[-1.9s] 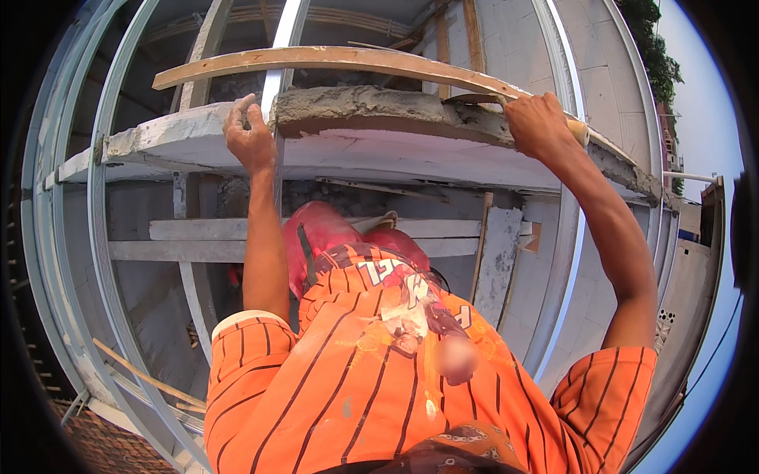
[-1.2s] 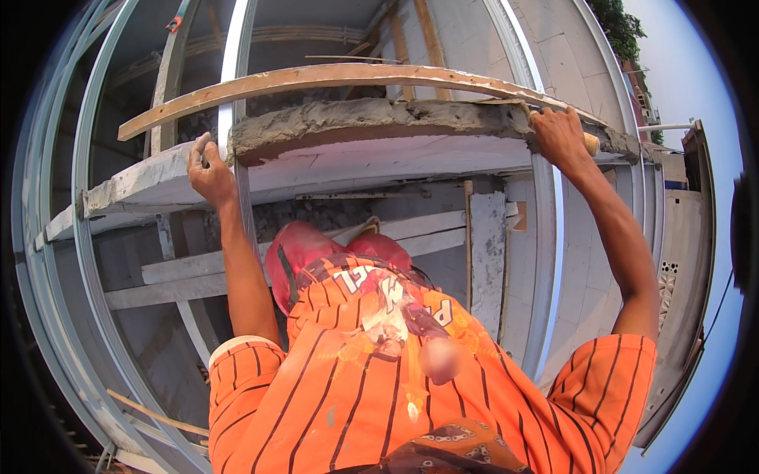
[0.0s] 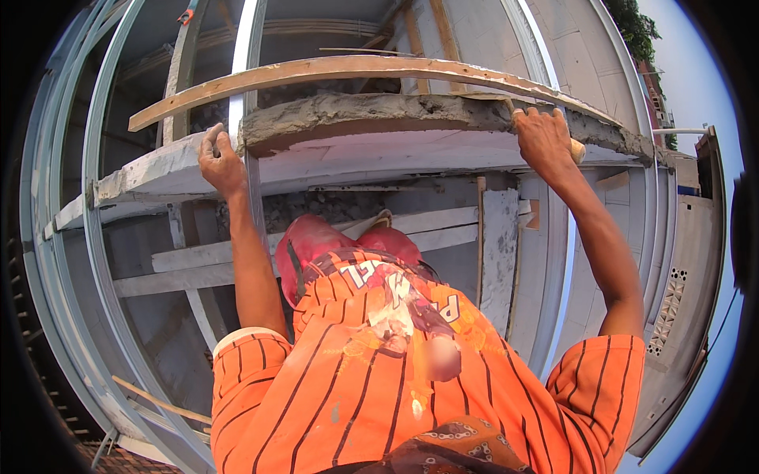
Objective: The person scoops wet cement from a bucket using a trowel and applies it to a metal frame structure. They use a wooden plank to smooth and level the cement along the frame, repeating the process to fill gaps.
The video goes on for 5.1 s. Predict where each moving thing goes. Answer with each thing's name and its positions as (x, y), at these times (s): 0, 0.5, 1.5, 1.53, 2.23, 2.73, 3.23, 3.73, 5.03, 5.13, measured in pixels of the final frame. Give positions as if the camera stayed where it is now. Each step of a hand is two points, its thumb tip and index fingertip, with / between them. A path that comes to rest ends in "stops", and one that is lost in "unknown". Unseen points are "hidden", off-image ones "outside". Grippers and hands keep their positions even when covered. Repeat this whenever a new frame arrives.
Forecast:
wooden-handled trowel: (510, 107) (398, 185) (412, 223) (411, 223) (440, 227) (436, 230) (458, 233) (667, 223) (669, 177) (670, 174)
long wooden plank: (385, 66) (385, 66) (486, 70) (491, 69) (568, 97) (575, 108) (578, 113) (583, 112) stops
left hand: (220, 133)/(220, 125) (233, 125)/(230, 115) (414, 70)/(411, 46) (422, 69)/(419, 45) (575, 109)/(570, 92) (580, 121)/(576, 101) (581, 124)/(578, 105) (584, 119)/(579, 102) stops
right hand: (527, 126)/(526, 125) (418, 230)/(420, 219) (411, 258)/(410, 252) (412, 257)/(410, 253) (434, 254)/(426, 251) (432, 255)/(426, 253) (453, 265)/(446, 256) (659, 241)/(657, 242) (668, 187)/(668, 190) (668, 185)/(668, 188)

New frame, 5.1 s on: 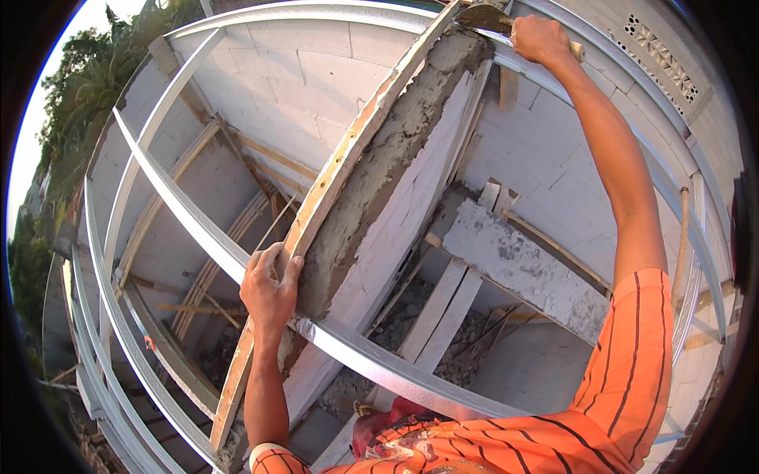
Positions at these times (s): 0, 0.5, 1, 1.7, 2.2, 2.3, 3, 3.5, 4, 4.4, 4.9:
wooden-handled trowel: (505, 23) (499, 18) (468, 11) (486, 19) (492, 25) (490, 24) (503, 19) (505, 21) (509, 28) (497, 110) (494, 83)
long wooden plank: (313, 211) (308, 207) (292, 202) (304, 205) (310, 212) (309, 212) (313, 213) (312, 216) (314, 212) (321, 195) (321, 199)
left hand: (297, 260)/(280, 245) (292, 257)/(274, 244) (281, 246)/(263, 232) (292, 248)/(276, 234) (299, 251)/(281, 240) stops
right hand: (522, 37)/(527, 38) (517, 34)/(517, 31) (461, 10)/(465, 10) (504, 21)/(511, 30) (500, 18)/(511, 27) (502, 18)/(513, 27) (517, 22)/(530, 28) (529, 26)/(539, 31) (528, 41)/(535, 45) (510, 107)/(496, 111) (502, 75)/(488, 71)

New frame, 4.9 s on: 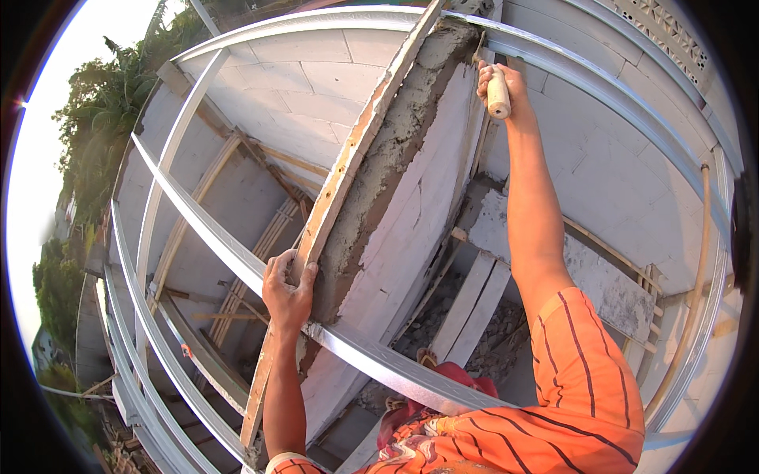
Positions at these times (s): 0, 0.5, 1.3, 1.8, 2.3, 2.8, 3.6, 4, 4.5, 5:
wooden-handled trowel: (489, 73) (492, 51) (514, 26) (501, 14) (503, 18) (505, 101) (487, 159) (320, 228) (301, 381) (352, 394)
long wooden plank: (324, 213) (316, 220) (313, 226) (314, 223) (309, 227) (330, 233) (265, 374) (259, 397) (257, 392) (257, 421)
left hand: (310, 267)/(294, 253) (311, 268)/(294, 253) (313, 267)/(295, 254) (312, 267)/(295, 253) (313, 266)/(296, 252) (321, 274)/(305, 259) (313, 306)/(285, 295) (284, 348)/(266, 337) (283, 353)/(270, 339) (283, 380)/(267, 368)
right hand: (495, 64)/(480, 62) (498, 54)/(499, 69) (525, 36)/(534, 32) (517, 22)/(525, 21) (508, 24)/(521, 25) (508, 91)/(494, 102) (489, 157)/(478, 167) (347, 234)/(349, 245) (311, 402)/(325, 381) (361, 408)/(369, 394)

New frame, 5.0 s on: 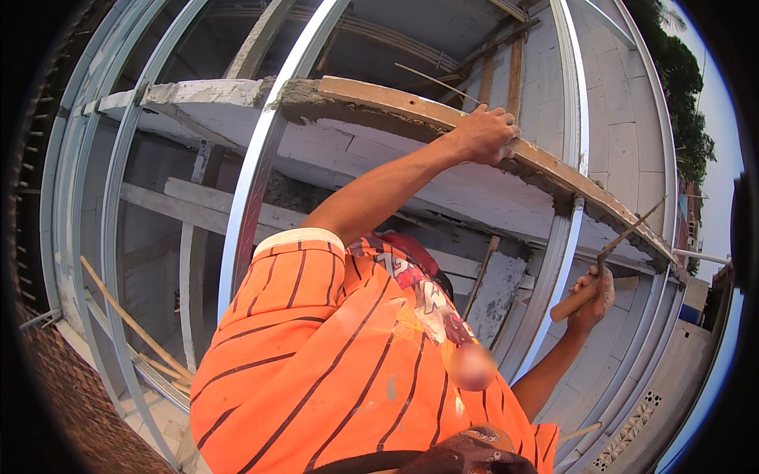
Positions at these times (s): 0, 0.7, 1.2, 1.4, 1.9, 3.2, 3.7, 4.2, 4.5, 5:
wooden-handled trowel: (601, 261) (566, 228) (411, 204) (392, 205) (359, 197) (174, 239) (143, 200) (96, 123) (106, 123) (116, 126)
long wooden plank: (512, 146) (434, 124) (492, 282) stops
long round wooden pole: (133, 326) (133, 326) (133, 326) (133, 326) (133, 326) (133, 326) (133, 326) (133, 326) (133, 326) (175, 421)
left hand: (506, 153)/(511, 134) (449, 133)/(455, 112) (309, 166)/(310, 151) (257, 258)/(244, 249) (299, 378)/(296, 378) (238, 415)/(233, 412) unknown
right hand: (608, 273)/(593, 268) (572, 250)/(556, 247) (427, 225)/(436, 230) (411, 217)/(418, 218) (373, 203)/(379, 197) (178, 238)/(180, 235) (153, 200)/(153, 197) (98, 125)/(104, 123) (107, 126)/(117, 127) (119, 138)/(127, 129)

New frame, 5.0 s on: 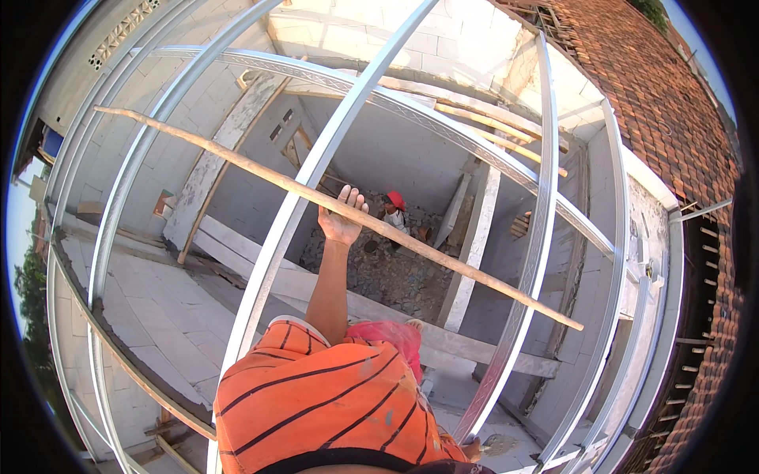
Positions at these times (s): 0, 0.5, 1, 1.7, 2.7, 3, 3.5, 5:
wooden-handled trowel: (486, 447) (574, 310) (625, 303) (652, 415) hidden hidden hidden (566, 350)
long round wooden pole: (344, 210) (335, 217) (447, 161) (589, 152) (524, 379) (518, 364) (478, 326) (462, 339)
left hand: (318, 197)/(347, 185) (337, 190)/(333, 201) (553, 220)/(545, 223) (688, 298)/(681, 300) (487, 321)/(483, 321) (472, 312)/(472, 312) (450, 295)/(452, 296) (420, 293)/(415, 298)
right hand: (483, 436)/(476, 440) (540, 332)/(556, 322) (602, 325)/(618, 319) (652, 423)/(657, 408) unknown

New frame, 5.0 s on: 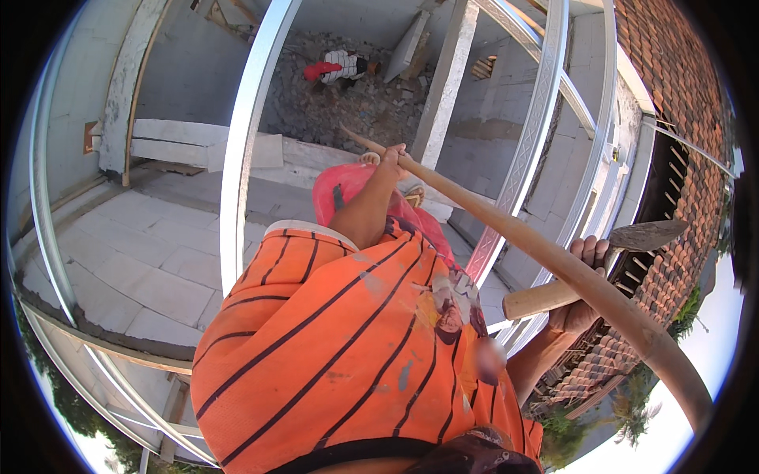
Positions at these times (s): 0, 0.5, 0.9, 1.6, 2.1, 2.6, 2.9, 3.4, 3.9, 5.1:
wooden-handled trowel: (605, 258) (611, 276) (639, 279) (637, 247) (515, 135) (470, 107) (470, 122) (542, 120) (547, 90) (687, 264)
long round wooden pole: (474, 207) (476, 209) (462, 206) (448, 176) (410, 154) (403, 137) (398, 143) (464, 86) (696, 172) (559, 149)
small dark cement bucket: (335, 100) (335, 100) (335, 100) (335, 100) (335, 100) (335, 100) (335, 100) (347, 124) hidden (420, 126)
left hand: (403, 143)/(398, 149) (401, 142)/(399, 146) (397, 143)/(398, 144) (435, 149)/(430, 142) (411, 143)/(399, 146) (399, 126)/(390, 131) (402, 135)/(390, 140) (492, 100)/(475, 98) unknown
right hand: (595, 279)/(595, 244) (597, 316)/(616, 266) (561, 365)/(611, 316) (545, 314)/(585, 284) (449, 207)/(448, 183) (427, 167)/(427, 146) (430, 179)/(429, 162) (491, 152)/(488, 105) (441, 162)/(441, 102) (649, 233)/(661, 172)

